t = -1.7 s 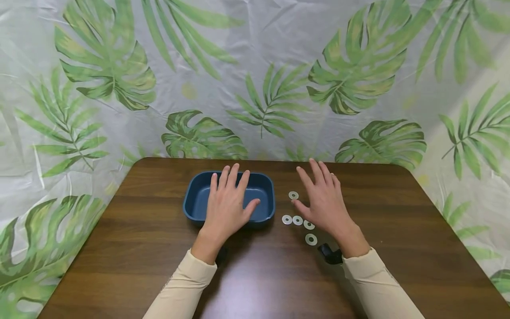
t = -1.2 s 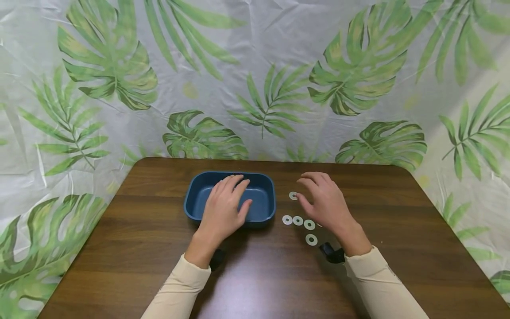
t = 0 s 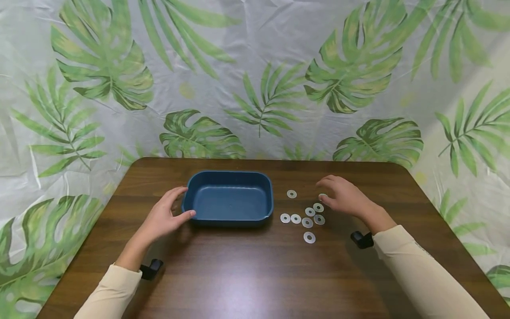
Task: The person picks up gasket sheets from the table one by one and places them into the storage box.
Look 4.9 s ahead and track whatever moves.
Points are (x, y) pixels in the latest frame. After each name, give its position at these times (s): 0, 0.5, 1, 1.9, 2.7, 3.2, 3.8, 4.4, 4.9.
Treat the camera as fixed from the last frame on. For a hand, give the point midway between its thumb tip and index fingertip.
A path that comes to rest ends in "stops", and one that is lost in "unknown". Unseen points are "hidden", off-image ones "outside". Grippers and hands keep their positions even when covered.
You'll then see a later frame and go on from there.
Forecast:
metal ring gasket: (323, 197) (323, 197) (323, 197) (323, 197) (325, 198) (325, 196) (316, 183) (299, 177) (277, 169)
right hand: (320, 191) (330, 191) (328, 192) (325, 197) (327, 198) (327, 196) (317, 184) (300, 178) (278, 170)

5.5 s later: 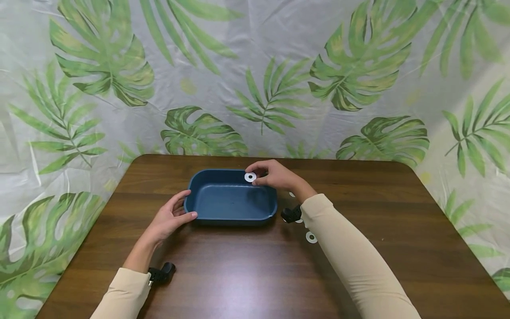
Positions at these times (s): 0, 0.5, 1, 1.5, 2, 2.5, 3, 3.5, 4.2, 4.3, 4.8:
metal ring gasket: (250, 177) (241, 176) (234, 176) (233, 198) stops
right hand: (253, 178) (244, 176) (237, 177) (242, 170) (271, 167) (291, 172) (300, 186) (297, 191) stops

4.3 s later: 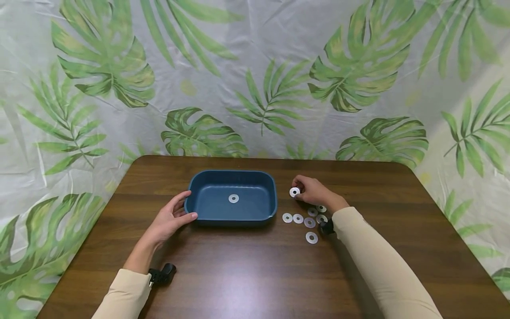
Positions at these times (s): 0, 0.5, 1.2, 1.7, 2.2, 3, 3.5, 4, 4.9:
metal ring gasket: (295, 192) (294, 192) (295, 187) (288, 175) (277, 170) (237, 185) (234, 190) (246, 214) (246, 214)
right hand: (297, 192) (297, 193) (297, 187) (290, 176) (277, 172) (239, 187) (237, 185) (253, 181) (310, 195)

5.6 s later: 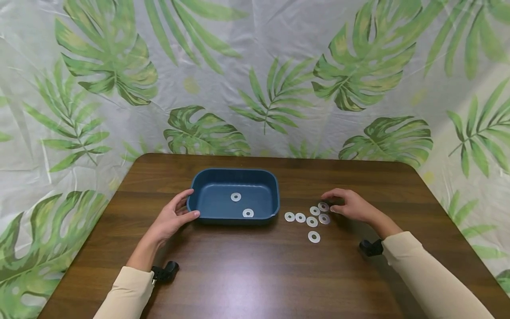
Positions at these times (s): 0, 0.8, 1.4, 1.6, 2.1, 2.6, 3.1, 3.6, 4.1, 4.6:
metal ring gasket: (324, 206) (324, 207) (326, 207) (326, 207) (326, 206) (326, 206) (326, 205) (319, 192) (296, 181) (282, 171)
right hand: (328, 203) (325, 206) (327, 206) (326, 207) (327, 207) (328, 207) (328, 206) (320, 193) (297, 181) (284, 172)

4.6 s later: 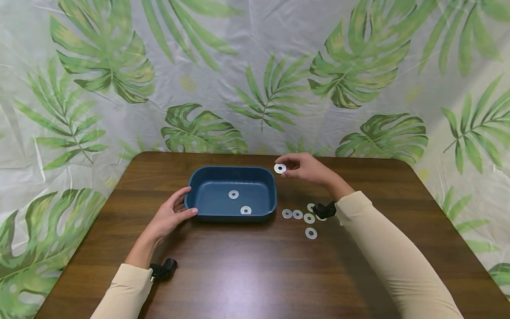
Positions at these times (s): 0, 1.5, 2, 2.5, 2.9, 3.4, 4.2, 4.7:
metal ring gasket: (280, 168) (259, 192) stops
right hand: (281, 169) (272, 167) (294, 172) (313, 186) (326, 204) (325, 213) stops

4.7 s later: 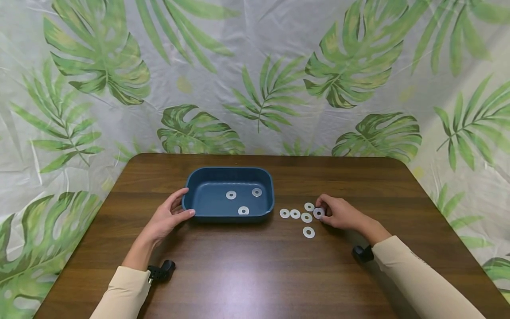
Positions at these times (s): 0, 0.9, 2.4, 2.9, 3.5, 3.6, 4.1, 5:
metal ring gasket: (319, 213) (320, 214) (304, 189) (278, 176) (249, 182) (244, 183) (232, 188) (254, 211)
right hand: (321, 212) (321, 213) (305, 190) (279, 177) (251, 183) (247, 184) (235, 188) (248, 182)

